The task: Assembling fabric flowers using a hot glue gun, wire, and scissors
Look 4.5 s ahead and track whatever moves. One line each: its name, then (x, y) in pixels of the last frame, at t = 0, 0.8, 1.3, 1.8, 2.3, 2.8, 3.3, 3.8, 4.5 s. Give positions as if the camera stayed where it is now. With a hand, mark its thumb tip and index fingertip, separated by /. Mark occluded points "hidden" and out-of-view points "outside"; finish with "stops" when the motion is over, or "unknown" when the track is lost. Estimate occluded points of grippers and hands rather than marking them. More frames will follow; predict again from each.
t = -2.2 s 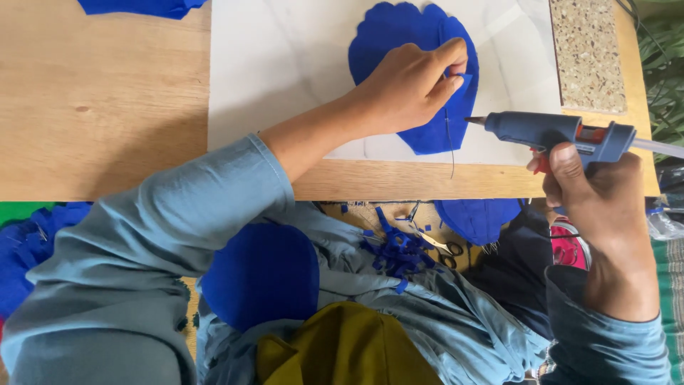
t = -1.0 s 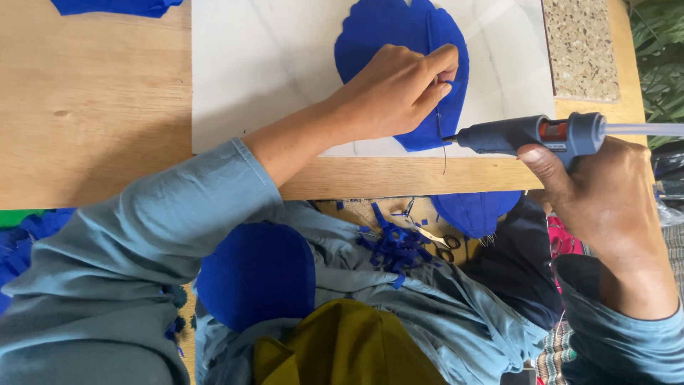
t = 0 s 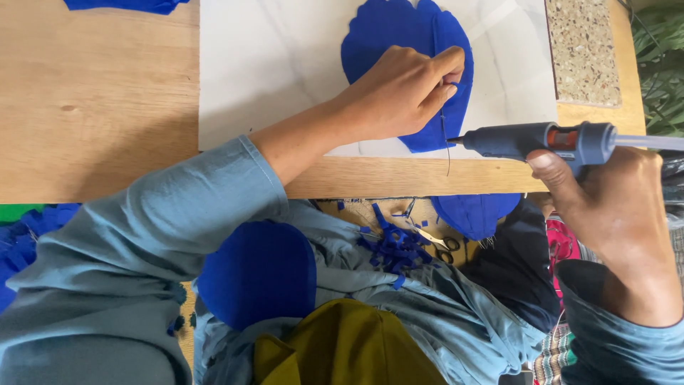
blue hot glue gun: (545, 143) (542, 139) (543, 139) (546, 141) (546, 142) (541, 154) (541, 168) (536, 219) (600, 108)
right hand: (537, 153)/(553, 156) (529, 147)/(557, 142) (531, 146)/(556, 141) (532, 148)/(560, 148) (530, 148)/(555, 154) (532, 165)/(550, 173) (533, 173)/(541, 183) (525, 204)/(550, 200) (606, 135)/(624, 99)

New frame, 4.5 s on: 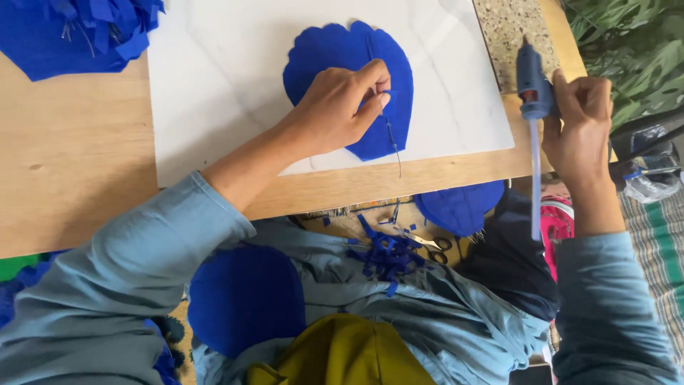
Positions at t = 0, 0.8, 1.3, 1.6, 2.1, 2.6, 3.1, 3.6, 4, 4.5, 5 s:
scalloped blue fabric petal: (351, 83) (351, 83) (351, 83) (351, 83) (351, 83) (351, 83) (351, 83) (340, 67) (320, 41) (322, 47) (350, 43)
left hand: (386, 95)/(380, 93) (394, 102)/(390, 101) (373, 106)/(387, 96) (369, 109)/(390, 113) (364, 120)/(386, 128) (360, 123)/(389, 128) (359, 124)/(386, 128) (370, 104)/(377, 78) (375, 84)/(384, 61) (395, 102)/(394, 59) outside
right hand: (552, 109)/(557, 73) (417, 127)/(420, 85) (405, 136)/(403, 126) (405, 139)/(399, 134) (415, 148)/(391, 140) (454, 151)/(414, 132) (431, 157)/(398, 139) (510, 223)/(508, 194) (507, 246)/(510, 224) (489, 255)/(493, 234) (485, 265)/(490, 247)

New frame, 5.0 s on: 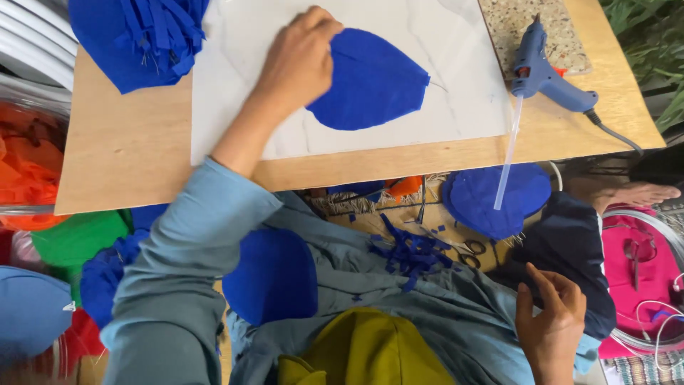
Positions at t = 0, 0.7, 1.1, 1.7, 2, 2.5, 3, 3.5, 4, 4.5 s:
scalloped blue fabric petal: (361, 79) (374, 87) (369, 90) (354, 100) stops
narrow blue fabric strip: (392, 230) (392, 230) (392, 230) (399, 226) (408, 227) (429, 224) (304, 220) (217, 216) (300, 219) (310, 216)
left hand: (318, 44)/(339, 26) (351, 85)/(359, 58) unknown
right hand: (525, 290)/(529, 270) (502, 283)/(504, 257) (505, 278)/(513, 265) (398, 238)/(403, 232) (402, 232)/(408, 225) (420, 241)/(433, 234) (384, 232)/(384, 229) (300, 235)/(298, 219) (456, 218)/(454, 216) (388, 214)/(392, 213)

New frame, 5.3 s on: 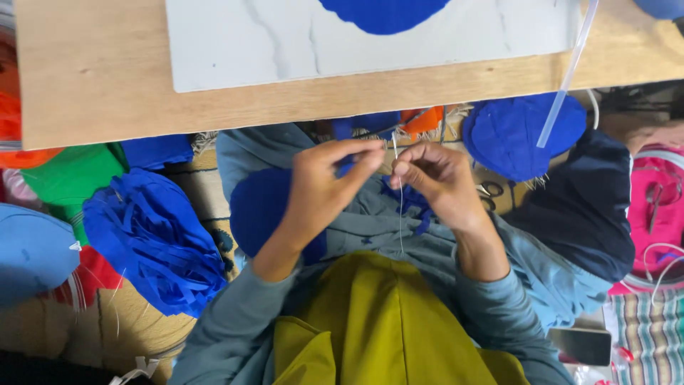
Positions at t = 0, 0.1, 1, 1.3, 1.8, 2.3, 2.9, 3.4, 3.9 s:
narrow blue fabric strip: (347, 160) (354, 161) (355, 154) (350, 153) (349, 150) (357, 159) (363, 165) (346, 149) (347, 150)
thin silver wire: (401, 190) (396, 175) (401, 174) (397, 172) (399, 180) (400, 182) (402, 169) (389, 158) (387, 157)
left hand: (380, 157)/(382, 143) (391, 157)/(391, 144) (394, 147)/(389, 131) (388, 143)/(384, 132) (389, 143)/(386, 133) (393, 153)/(391, 150) (403, 161)/(400, 152) (384, 141)/(381, 134) (375, 139)/(374, 136)
right hand: (395, 162)/(396, 166) (391, 168)/(393, 170) (409, 196)/(407, 194) (409, 200)/(406, 192) (410, 203)/(406, 192) (412, 203)/(408, 194) (414, 190)/(412, 190) (448, 177)/(422, 167) (409, 191)/(415, 188)

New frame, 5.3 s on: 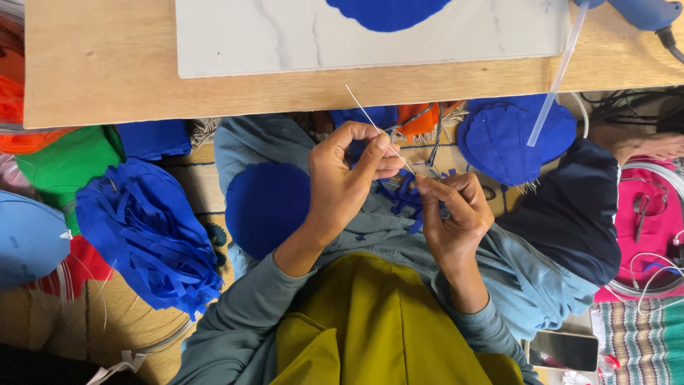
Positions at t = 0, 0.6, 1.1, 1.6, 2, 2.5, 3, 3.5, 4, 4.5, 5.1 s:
scalloped blue fabric petal: (387, 11) (387, 11) (387, 11) (387, 11) (387, 11) (387, 11) outside outside outside stops
narrow blue fabric strip: (356, 150) (343, 139) (355, 141) (355, 140) (347, 136) (333, 127) outside outside outside (400, 17) (545, 55)
thin silver wire: (390, 147) (380, 133) (396, 138) (392, 136) (391, 134) (388, 140) outside outside outside stops
left hand: (384, 136)/(386, 141) (371, 122)/(373, 126) (397, 141)/(389, 127) (400, 142)/(389, 132) (390, 132)/(384, 125) (364, 117)/(361, 110) outside (340, 45)/outside (386, 0)/outside outside (411, 128)/(418, 108)
right hand: (423, 179)/(420, 179) (420, 183)/(427, 174) (434, 192)/(431, 184) (430, 193)/(427, 183) (428, 194)/(423, 185) (427, 199)/(424, 192) (616, 43)/(621, 32) outside (421, 16)/(404, 1) (446, 77)/(438, 75) outside

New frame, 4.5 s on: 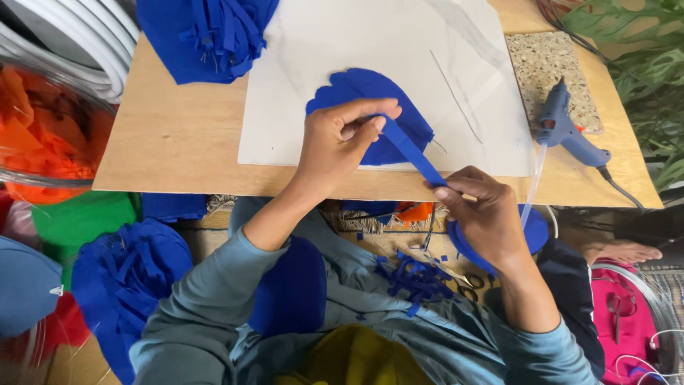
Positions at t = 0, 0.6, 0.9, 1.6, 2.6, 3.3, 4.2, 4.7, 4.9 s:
blue hot glue gun: (562, 125) (562, 125) (562, 125) (565, 125) (455, 106) (389, 96) (383, 99) (382, 105) (385, 105)
scalloped blue fabric petal: (366, 115) (366, 115) (366, 115) (366, 115) (378, 125) (371, 127) stops
narrow blue fabric strip: (408, 149) (503, 189) (474, 213) (309, 187) hidden hidden hidden hidden hidden
left hand: (383, 122)/(396, 103) (413, 223)/(419, 209) (457, 203)/(459, 186) (299, 163)/(303, 158) (353, 166)/(355, 160) (349, 166)/(348, 155) stops
right hand: (437, 189)/(430, 186) (579, 170)/(581, 163) (493, 196)/(510, 158) (569, 157)/(593, 119) (453, 133)/(465, 115) (388, 114)/(403, 117) (384, 116)/(400, 112) (381, 122)/(397, 109) (381, 123)/(399, 108)

